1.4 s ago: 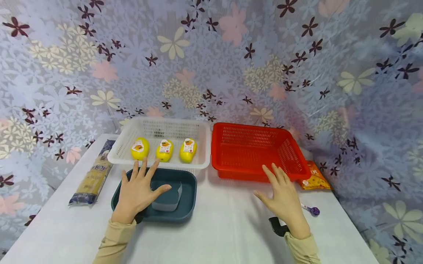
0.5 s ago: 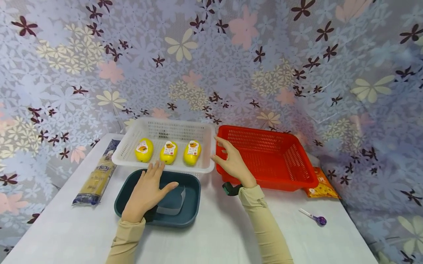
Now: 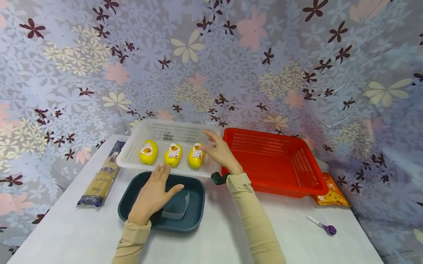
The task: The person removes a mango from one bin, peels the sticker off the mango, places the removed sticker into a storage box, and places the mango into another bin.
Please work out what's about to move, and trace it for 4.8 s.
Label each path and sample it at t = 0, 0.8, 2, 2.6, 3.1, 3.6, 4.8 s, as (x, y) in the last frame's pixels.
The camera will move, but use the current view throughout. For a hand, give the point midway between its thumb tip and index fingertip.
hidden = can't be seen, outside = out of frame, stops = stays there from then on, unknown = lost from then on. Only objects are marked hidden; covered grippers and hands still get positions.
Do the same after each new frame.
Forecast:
yellow mango: (196, 156) (196, 156) (184, 157) (184, 154) (186, 142) (194, 150) (235, 220)
white mango label sticker: (198, 151) (198, 151) (184, 151) (185, 148) (188, 137) (198, 145) (239, 216)
right hand: (207, 139) (200, 138) (185, 149) (186, 147) (189, 136) (198, 143) (238, 208)

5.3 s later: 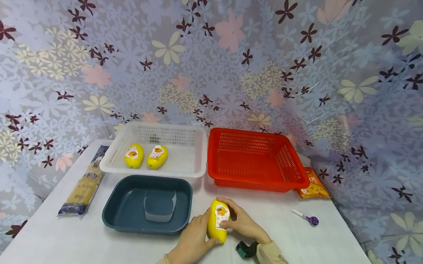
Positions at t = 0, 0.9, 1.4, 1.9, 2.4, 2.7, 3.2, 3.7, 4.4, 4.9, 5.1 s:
white mango label sticker: (222, 216) (222, 217) (224, 218) (203, 206) (180, 193) (151, 181) (140, 180) (136, 180) (138, 176) (145, 174) (156, 177)
translucent backing paper strip: (159, 217) (159, 217) (159, 217) (159, 217) (159, 217) (159, 217) (159, 217) (158, 216) (147, 201) (162, 184) (168, 184)
left hand: (221, 224) (221, 214) (224, 213) unknown
right hand: (222, 209) (224, 217) (224, 217) (223, 220) (223, 215) (222, 204) (185, 193) (157, 201) (160, 205) (168, 190) (172, 186)

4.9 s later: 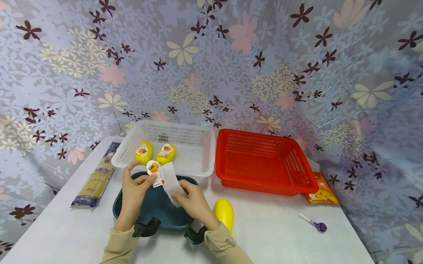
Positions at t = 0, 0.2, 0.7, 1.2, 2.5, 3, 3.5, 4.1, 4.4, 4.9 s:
white mango label sticker: (155, 173) (166, 176) (170, 179) (170, 178) (168, 178) (170, 177) (173, 176) (171, 179) (175, 179) (170, 185)
translucent backing paper strip: (172, 183) (177, 183) (176, 189) (175, 193) (175, 192) (175, 193) (176, 194) (173, 198) (176, 197) (172, 200)
left hand: (156, 169) (167, 171) (171, 176) (171, 174) (171, 174) (172, 175) (173, 173) (178, 175) stops

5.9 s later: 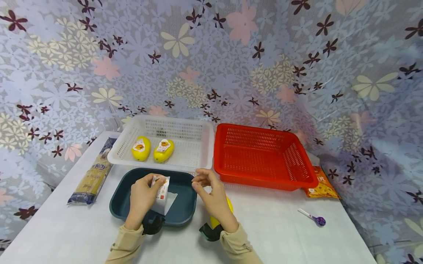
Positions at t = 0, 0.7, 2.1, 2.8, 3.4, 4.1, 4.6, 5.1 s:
yellow mango: (221, 216) (221, 216) (226, 214) (228, 213) (237, 176) (262, 143) (265, 152) (266, 167)
white mango label sticker: (161, 190) (156, 182) hidden hidden hidden hidden hidden hidden
translucent backing paper strip: (164, 204) (167, 206) (151, 211) stops
left hand: (169, 178) (170, 178) (238, 217) (235, 214) (243, 177) (264, 137) (270, 147) (273, 157)
right hand: (200, 177) (238, 176) (278, 178) (272, 179) stops

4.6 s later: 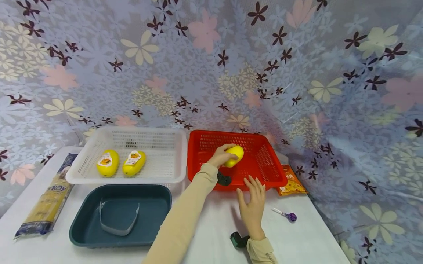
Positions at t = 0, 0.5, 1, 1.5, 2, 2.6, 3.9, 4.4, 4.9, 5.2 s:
yellow mango: (232, 156) (235, 170) stops
left hand: (242, 150) (245, 160) (244, 155) (233, 167) (180, 178) (152, 183) (144, 185) stops
right hand: (246, 184) (246, 183) (246, 183) (246, 182) (240, 182) (230, 185) (195, 160) (169, 140) (154, 129) (149, 135)

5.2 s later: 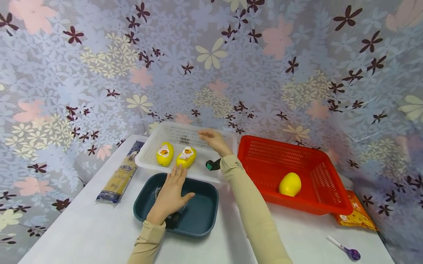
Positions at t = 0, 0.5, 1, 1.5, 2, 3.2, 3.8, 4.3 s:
yellow mango: (186, 158) (186, 158) (185, 157) (183, 159) (187, 155) (201, 150) (215, 171) (242, 207)
right hand: (204, 135) (194, 143) (189, 153) (185, 156) (189, 153) (205, 150) (218, 173) (246, 204)

